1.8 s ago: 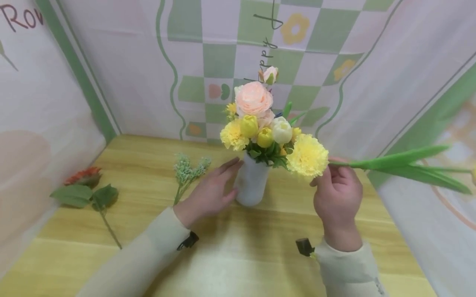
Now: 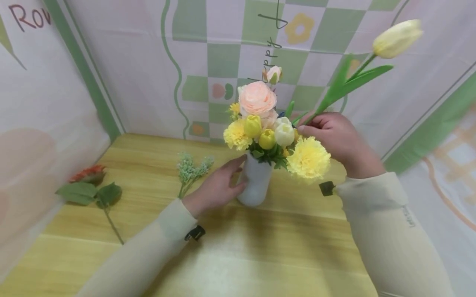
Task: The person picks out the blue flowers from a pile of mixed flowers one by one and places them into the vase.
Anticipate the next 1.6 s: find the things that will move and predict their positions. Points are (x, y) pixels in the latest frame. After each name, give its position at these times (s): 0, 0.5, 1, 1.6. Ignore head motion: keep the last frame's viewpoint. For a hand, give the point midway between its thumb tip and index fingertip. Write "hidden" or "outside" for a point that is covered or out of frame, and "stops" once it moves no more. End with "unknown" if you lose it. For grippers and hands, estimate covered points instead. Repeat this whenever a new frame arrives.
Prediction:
cream tulip with green leaves: (348, 81) (339, 84) (343, 106) hidden

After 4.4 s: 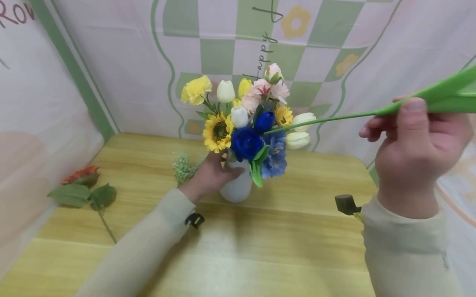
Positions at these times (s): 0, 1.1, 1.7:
cream tulip with green leaves: (424, 101) hidden (284, 61)

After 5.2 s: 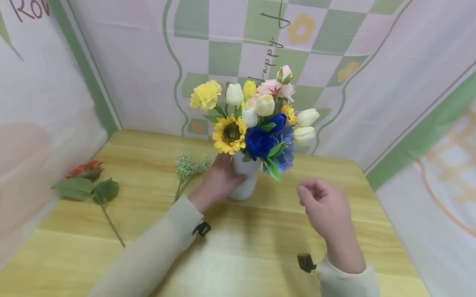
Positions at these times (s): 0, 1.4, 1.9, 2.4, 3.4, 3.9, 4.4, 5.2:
orange sunflower: (88, 181) (88, 181) (96, 160) (103, 142) (270, 209) (308, 199) (324, 193) (319, 195)
right hand: (309, 187) (298, 208) (288, 212) (285, 216) unknown

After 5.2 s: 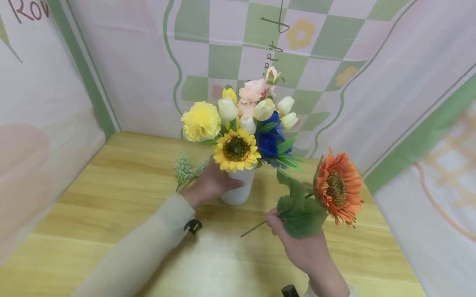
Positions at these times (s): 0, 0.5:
orange sunflower: (326, 194) (342, 198)
right hand: (278, 216) (286, 209)

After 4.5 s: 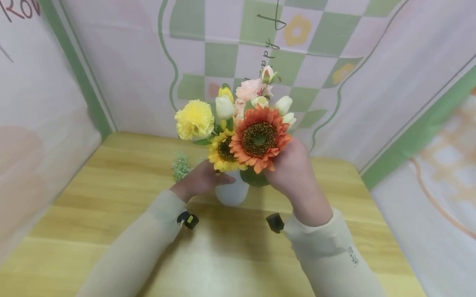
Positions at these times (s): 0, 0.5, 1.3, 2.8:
orange sunflower: (259, 139) (261, 140) (252, 152) (272, 146)
right hand: (271, 143) (278, 142) (259, 143) unknown

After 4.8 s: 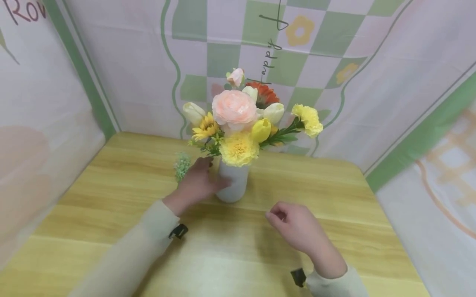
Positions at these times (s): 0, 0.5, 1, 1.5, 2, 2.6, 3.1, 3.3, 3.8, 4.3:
baby's breath sprig: (182, 168) (185, 176) (177, 176) (114, 147) (221, 174) (284, 201) (348, 168) (361, 157) (343, 141) (319, 124)
left hand: (230, 170) (184, 199) (176, 207) (167, 184) (223, 219) (254, 232) (239, 190) (231, 170) (239, 162) (241, 161)
right hand: (277, 216) (281, 218) (283, 223) (278, 225) (258, 230) (255, 224) (296, 179) (306, 161) (296, 148) (283, 142)

